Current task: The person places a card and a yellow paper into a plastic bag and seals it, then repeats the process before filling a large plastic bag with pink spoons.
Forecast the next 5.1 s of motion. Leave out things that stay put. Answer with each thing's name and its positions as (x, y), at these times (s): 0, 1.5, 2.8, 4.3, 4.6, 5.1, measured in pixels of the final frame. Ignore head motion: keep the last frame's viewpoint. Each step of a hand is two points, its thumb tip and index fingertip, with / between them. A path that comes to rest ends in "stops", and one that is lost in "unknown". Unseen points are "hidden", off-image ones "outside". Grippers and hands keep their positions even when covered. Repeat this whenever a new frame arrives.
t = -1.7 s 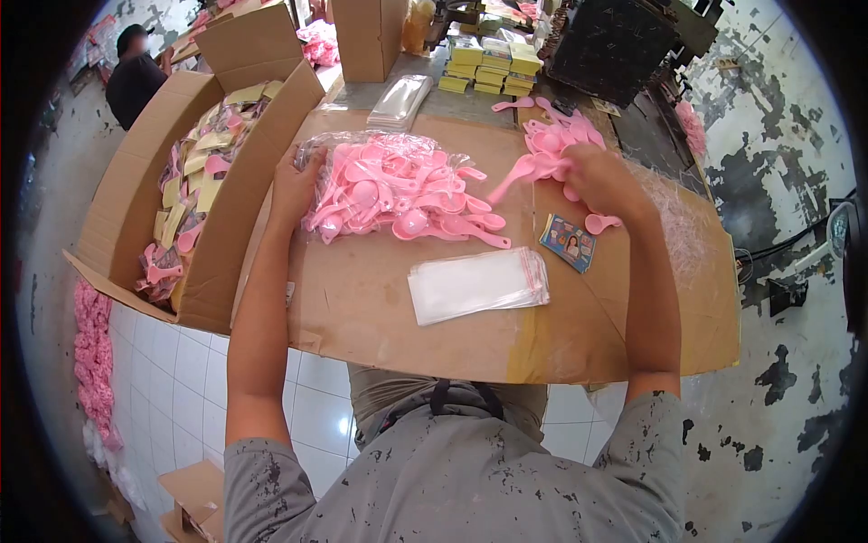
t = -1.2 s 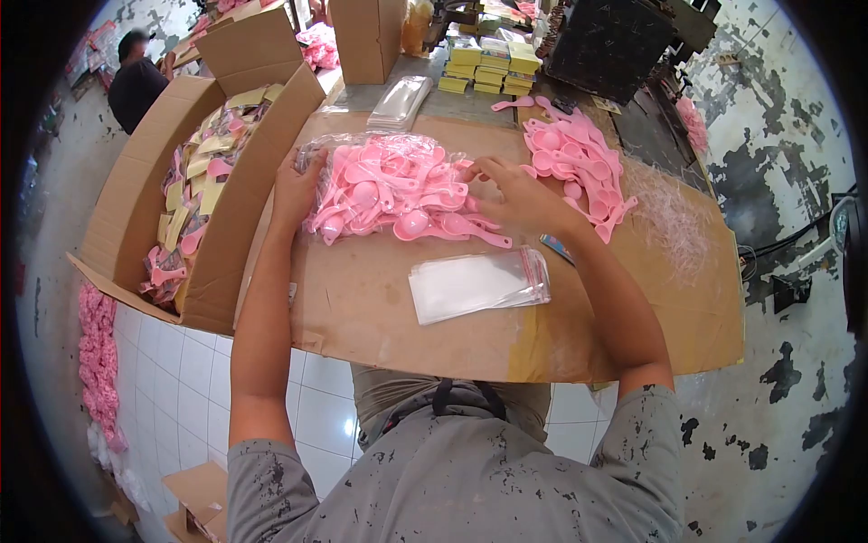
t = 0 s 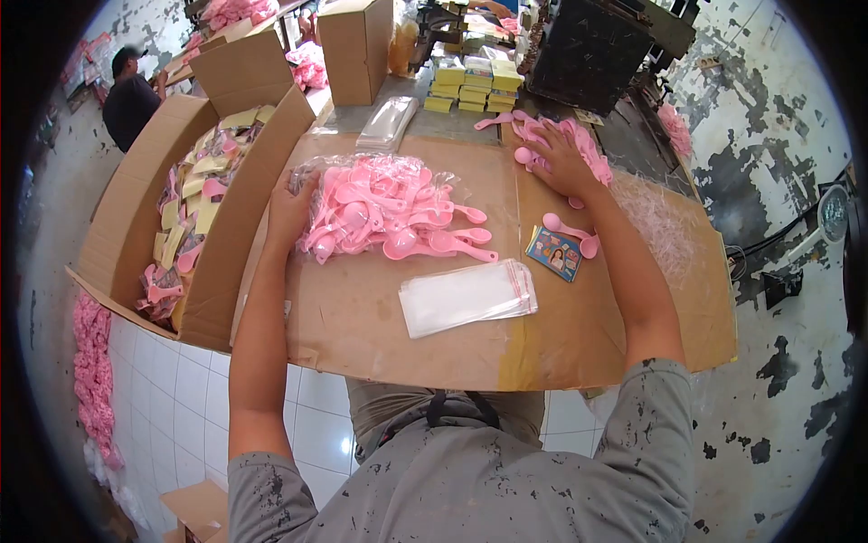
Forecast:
pile of loose pink spoons: (564, 147) (555, 139) (548, 140) stops
pink plastic spoon: (464, 212) (464, 212) (479, 222) hidden hidden hidden
pink plastic spoon: hidden hidden hidden (462, 219) (508, 183) hidden
right hand: (531, 167)/(525, 140) (558, 150)/(579, 131) (479, 233)/(480, 220) (475, 228)/(473, 213) (536, 191)/(538, 181) (474, 212)/(471, 202)

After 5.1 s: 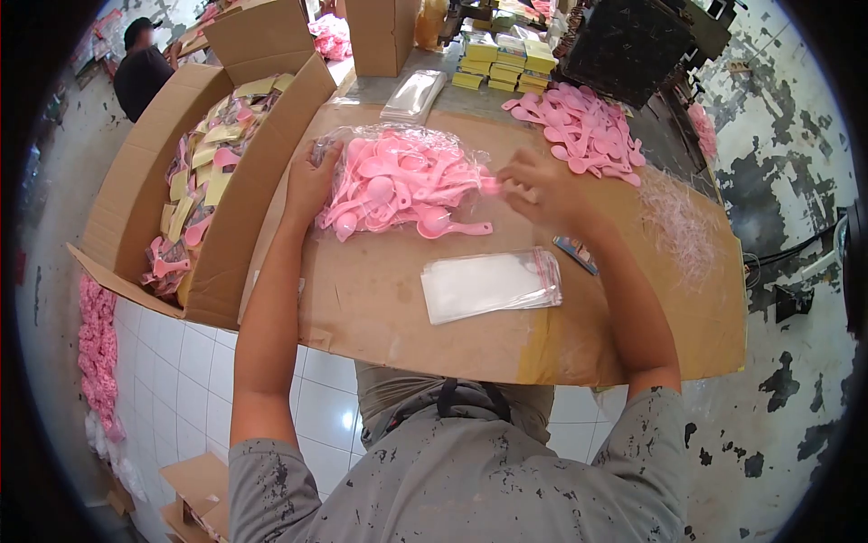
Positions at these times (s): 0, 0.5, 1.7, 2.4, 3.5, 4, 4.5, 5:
pink plastic spoon: (488, 185) (561, 149) hidden hidden hidden hidden hidden hidden
pink plastic scoop: (450, 225) (450, 225) (461, 221) (495, 216) hidden hidden hidden hidden
pink plastic spoon: hidden hidden hidden hidden (494, 191) (574, 146) hidden hidden
pink plastic spoon: hidden hidden hidden hidden hidden hidden (484, 195) (548, 154)
right hand: (507, 196)/(504, 185) (536, 155)/(537, 134) (485, 220)/(481, 201) (520, 221)/(519, 208) (521, 190)/(521, 188) (575, 141)/(572, 123) (497, 197)/(480, 182) (556, 175)/(545, 159)

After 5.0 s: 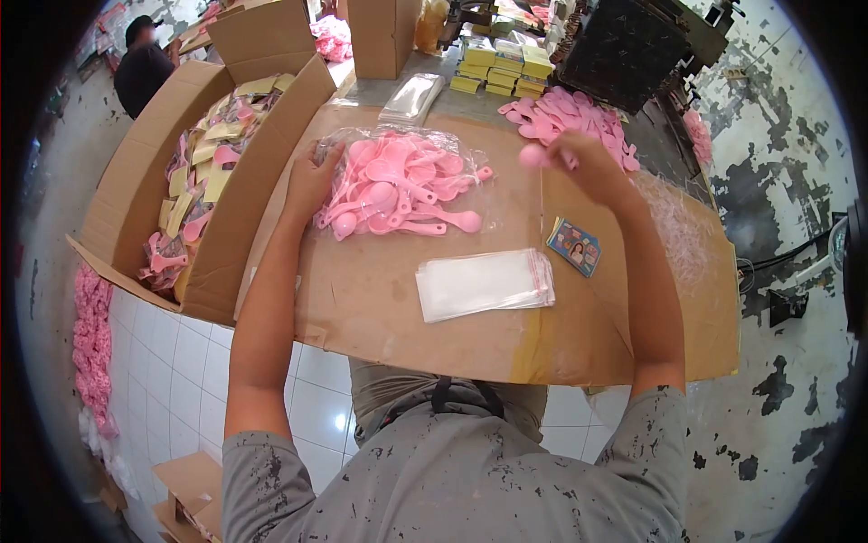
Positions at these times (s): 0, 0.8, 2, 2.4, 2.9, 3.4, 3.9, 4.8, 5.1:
pink plastic spoon: hidden hidden (484, 191) (541, 156) hidden hidden hidden hidden hidden
pink plastic spoon: hidden hidden hidden hidden (452, 174) (515, 163) hidden hidden hidden
right hand: (550, 178)/(540, 162) (497, 199)/(486, 187) (489, 180)/(477, 169) (560, 156)/(561, 141) (473, 192)/(461, 180) (534, 162)/(532, 154) (462, 193)/(447, 181) (505, 193)/(485, 166) (490, 194)/(480, 175)

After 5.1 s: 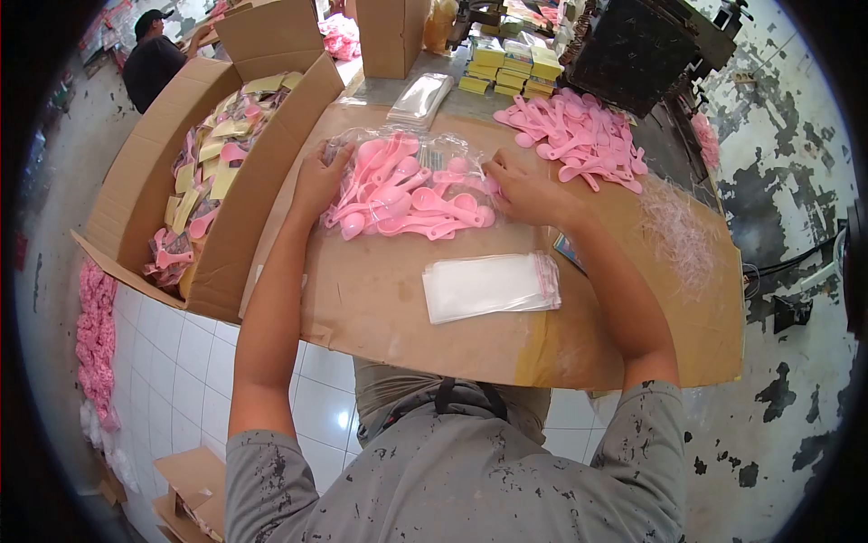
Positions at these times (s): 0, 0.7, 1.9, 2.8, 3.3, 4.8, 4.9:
large clear plastic bag of pink spoons: (404, 182) (403, 184) (399, 180) (402, 181) (416, 161) (395, 181) (395, 180)
left hand: (353, 145)/(344, 145) (353, 146)/(347, 147) (352, 144)/(344, 148) (343, 135)/(333, 129) (380, 70)/(364, 61) (334, 149)/(318, 141) (333, 150)/(318, 142)
right hand: (498, 196)/(489, 176) (497, 202)/(487, 185) (488, 224)/(484, 201) (520, 214)/(501, 201) (501, 224)/(482, 182) (478, 185)/(470, 167) (480, 183)/(475, 171)

